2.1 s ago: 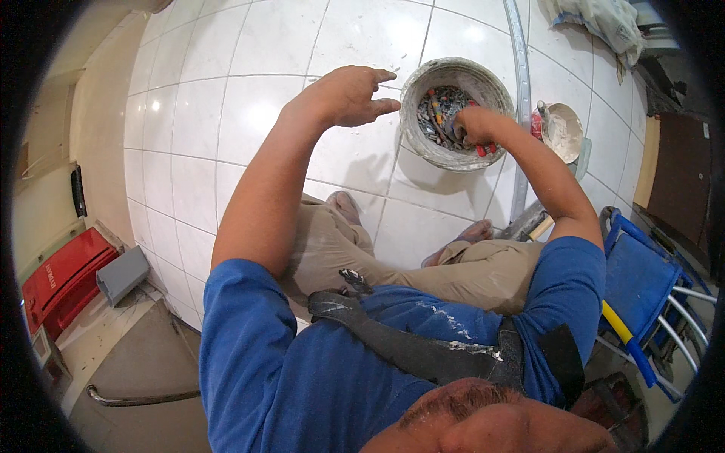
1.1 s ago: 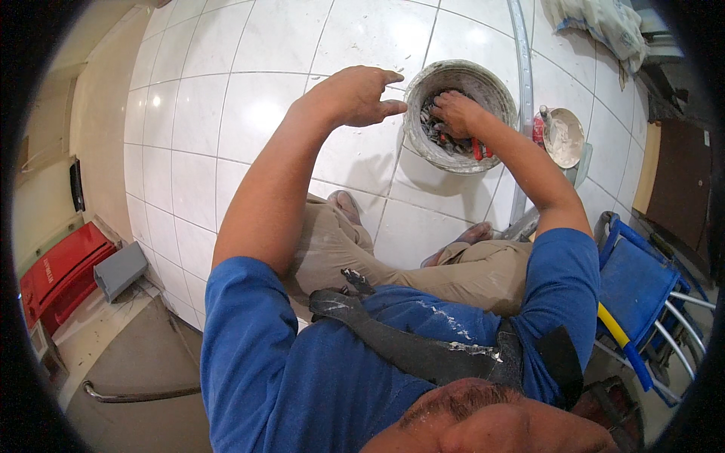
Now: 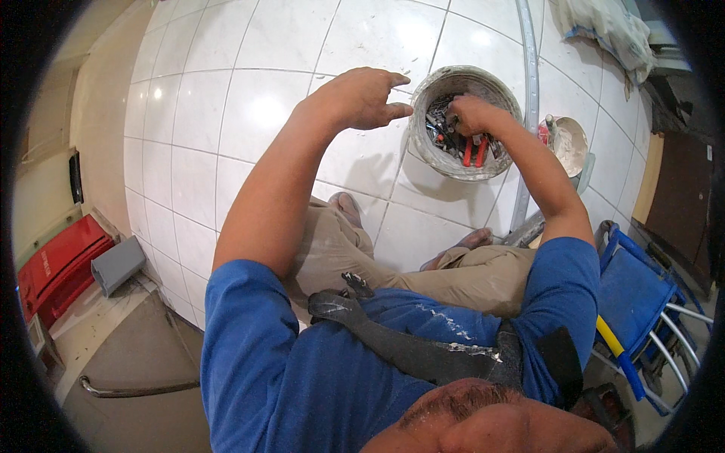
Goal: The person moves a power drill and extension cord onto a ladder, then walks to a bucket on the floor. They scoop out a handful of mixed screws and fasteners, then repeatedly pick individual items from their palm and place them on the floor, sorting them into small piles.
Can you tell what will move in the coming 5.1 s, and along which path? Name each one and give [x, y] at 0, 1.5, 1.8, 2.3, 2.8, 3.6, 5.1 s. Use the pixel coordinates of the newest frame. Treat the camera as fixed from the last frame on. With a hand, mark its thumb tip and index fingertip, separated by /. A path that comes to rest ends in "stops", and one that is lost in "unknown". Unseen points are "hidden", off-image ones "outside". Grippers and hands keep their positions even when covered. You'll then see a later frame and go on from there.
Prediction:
dirty grey bucket: [466, 122] [466, 121] [473, 117] [483, 109] [484, 104] [486, 78] [486, 78]
handful of mixed screws and fasteners: hidden hidden hidden hidden hidden [483, 79] [375, 127]
left hand: [408, 111]/[402, 80] [427, 130]/[423, 140] [433, 121]/[431, 130] [439, 110]/[437, 119] [445, 107]/[443, 113] [416, 77]/[406, 85] [363, 111]/[374, 103]
right hand: [467, 123]/[456, 120] [450, 121]/[450, 103] [455, 116]/[451, 96] [459, 112]/[460, 94] [465, 109]/[465, 97] [482, 58]/[477, 68] [471, 145]/[465, 131]

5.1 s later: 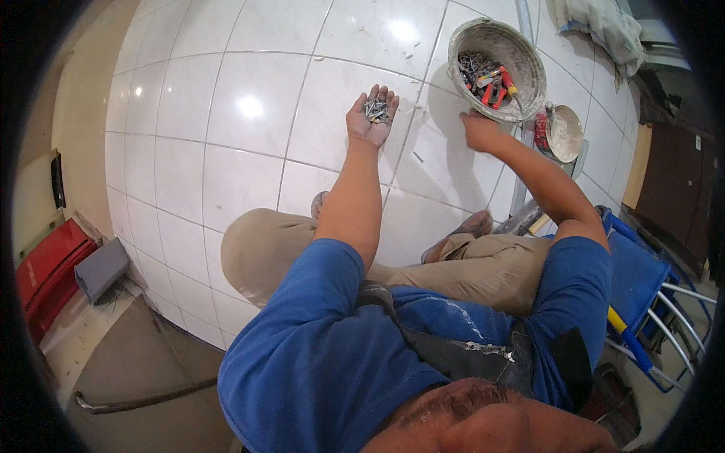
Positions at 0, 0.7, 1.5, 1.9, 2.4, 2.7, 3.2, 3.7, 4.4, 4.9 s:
handful of mixed screws and fasteners: [376, 111] [371, 101] [396, 108] [400, 111] [393, 111] [389, 109] [392, 112] [402, 115] stops
small grey screw: hidden hidden hidden hidden [425, 106] [427, 106] [449, 122] [431, 158] stops
left hand: [364, 95]/[376, 86] [358, 86]/[370, 70] [385, 90]/[406, 77] [389, 94]/[412, 81] [383, 93]/[406, 81] [379, 93]/[401, 81] [381, 96]/[404, 86] [393, 97]/[418, 88] [393, 98]/[417, 89] [402, 99]/[417, 98]
right hand: [472, 131]/[465, 117] [418, 154]/[411, 153] [430, 103]/[427, 99] [416, 117]/[417, 111] [425, 97]/[423, 105] [429, 103]/[428, 111] [449, 124]/[453, 121] [417, 112]/[410, 103] [428, 111]/[421, 105] [418, 118]/[416, 113]

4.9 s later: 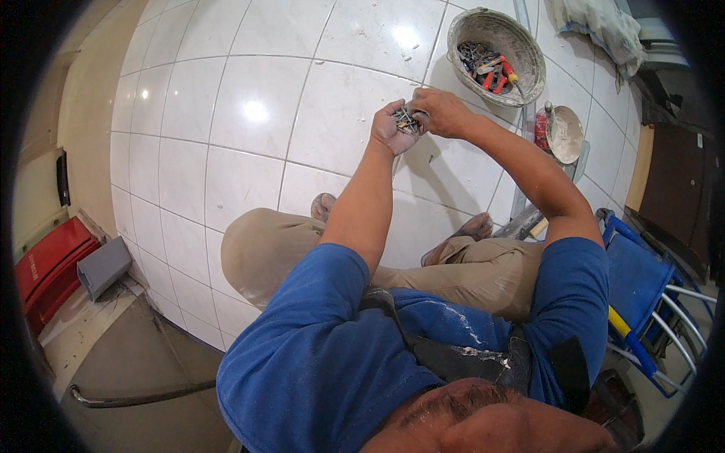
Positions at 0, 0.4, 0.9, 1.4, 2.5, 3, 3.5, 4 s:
handful of mixed screws and fasteners: [406, 120] [407, 119] [406, 118] [396, 115] [399, 113] [392, 111] [400, 110] [402, 107]
left hand: [401, 100]/[416, 100] [401, 100]/[422, 96] [400, 101]/[423, 94] [387, 98]/[407, 88] [387, 97]/[410, 87] [381, 96]/[402, 83] [388, 93]/[412, 82] [392, 90]/[418, 80]
right hand: [417, 119]/[415, 115] [419, 113]/[419, 108] [424, 110]/[417, 105] [444, 148]/[438, 145] [428, 102]/[426, 97] [429, 121]/[428, 122] [427, 101]/[428, 94] [419, 112]/[417, 104]

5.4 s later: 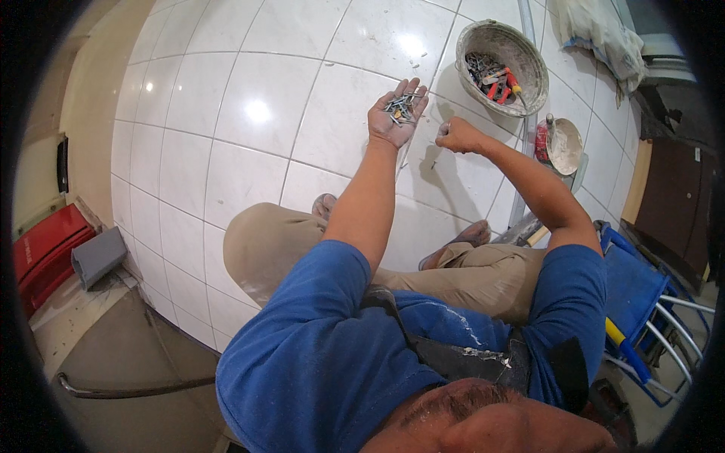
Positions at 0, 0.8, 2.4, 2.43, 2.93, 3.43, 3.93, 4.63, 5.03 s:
handful of mixed screws and fasteners: [399, 109] [409, 110] [404, 116] [403, 117] [396, 109] [401, 109] [402, 109] [413, 111] [418, 115]
small grey screw: [439, 138] [418, 173] stops
small metal screw: hidden hidden [432, 99] [432, 99] [405, 166] stops
left hand: [392, 92]/[407, 79] [398, 92]/[418, 82] [392, 99]/[414, 88] [391, 99]/[413, 88] [386, 95]/[403, 82] [390, 93]/[409, 81] [389, 93]/[408, 81] [404, 94]/[424, 87] [410, 95]/[432, 92]
right hand: [439, 143]/[443, 144] [432, 104]/[428, 98] [432, 92]/[425, 98] [432, 93]/[425, 98] [433, 113]/[429, 118] [455, 155]/[442, 154] [449, 160]/[435, 156] [430, 94]/[425, 85] [430, 102]/[428, 97]

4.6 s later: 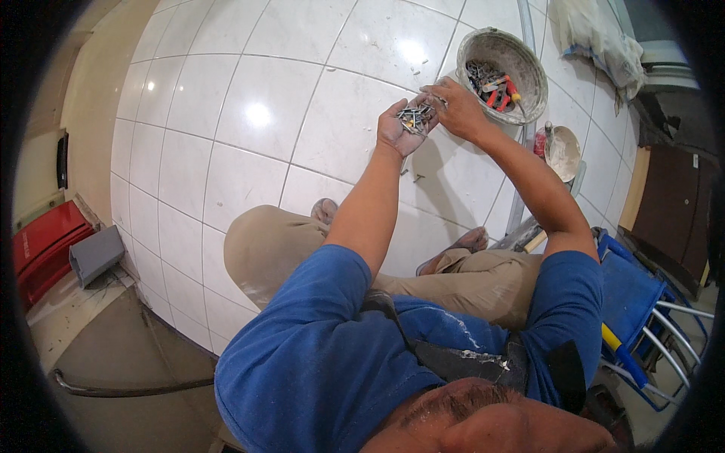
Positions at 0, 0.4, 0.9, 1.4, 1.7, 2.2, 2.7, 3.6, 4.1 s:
handful of mixed screws and fasteners: [413, 118] [418, 122] [413, 120] [415, 118] [415, 116] [414, 112] [411, 114] [396, 107] [399, 106]
left hand: [404, 101]/[425, 94] [411, 102]/[433, 99] [406, 102]/[430, 97] [407, 99]/[431, 93] [407, 97]/[430, 90] [414, 93]/[439, 86] [409, 92]/[431, 83] [384, 92]/[400, 78] [385, 91]/[401, 77]
right hand: [430, 102]/[426, 92] [431, 109]/[428, 104] [436, 104]/[430, 103] [440, 99]/[438, 94] [431, 108]/[428, 101] [417, 114]/[425, 108] [413, 113]/[416, 109] [432, 103]/[428, 108] [428, 112]/[425, 118]

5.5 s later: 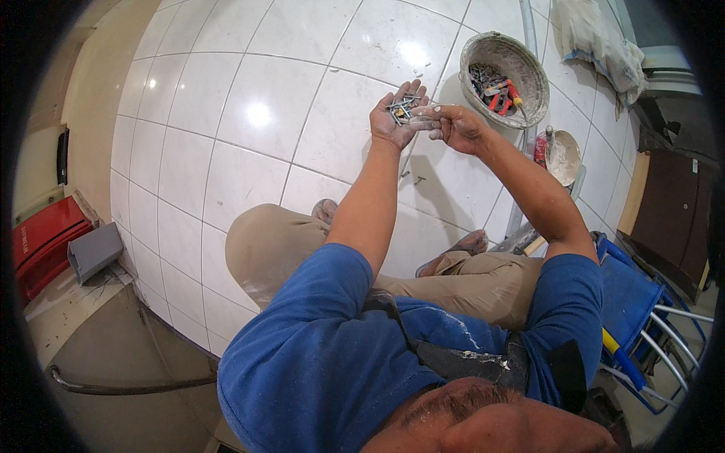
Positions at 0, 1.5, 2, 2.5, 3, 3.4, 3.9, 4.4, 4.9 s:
handful of mixed screws and fasteners: [403, 110] [405, 111] [406, 110] [412, 108] [415, 111] [416, 111] [415, 111] [415, 115] [416, 118]
left hand: [390, 95]/[409, 82] [391, 94]/[409, 83] [393, 93]/[412, 80] [399, 90]/[421, 79] [408, 90]/[432, 81] [409, 93]/[434, 83] [407, 94]/[431, 84] [409, 96]/[431, 88] [413, 96]/[434, 90]
right hand: [431, 107]/[414, 111] [431, 104]/[424, 110] [447, 89]/[440, 89] [453, 93]/[450, 86] [433, 115]/[429, 108] [435, 117]/[434, 113] [434, 118]/[433, 113] [428, 114]/[425, 107] [430, 119]/[429, 116]

